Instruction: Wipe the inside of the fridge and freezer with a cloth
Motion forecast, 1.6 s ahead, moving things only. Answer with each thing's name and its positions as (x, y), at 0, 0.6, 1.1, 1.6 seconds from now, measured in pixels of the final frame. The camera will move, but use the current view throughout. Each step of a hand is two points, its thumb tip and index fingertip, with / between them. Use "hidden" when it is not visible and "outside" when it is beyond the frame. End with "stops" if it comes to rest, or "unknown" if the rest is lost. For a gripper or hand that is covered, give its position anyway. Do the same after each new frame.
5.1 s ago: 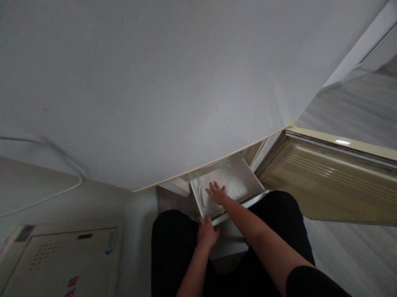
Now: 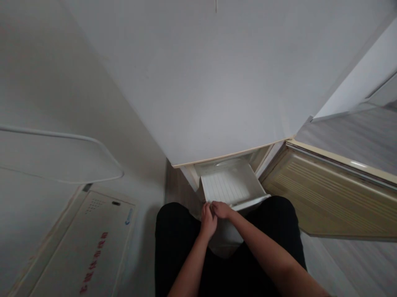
white cloth: (211, 206) (227, 202) (261, 188) (270, 194)
left hand: (214, 216)/(212, 203) (215, 207)/(213, 203) (222, 217)/(218, 212) (222, 219)/(218, 212)
right hand: (211, 207)/(211, 207) (223, 216)/(222, 204) (263, 192)/(266, 187) (262, 198)/(272, 196)

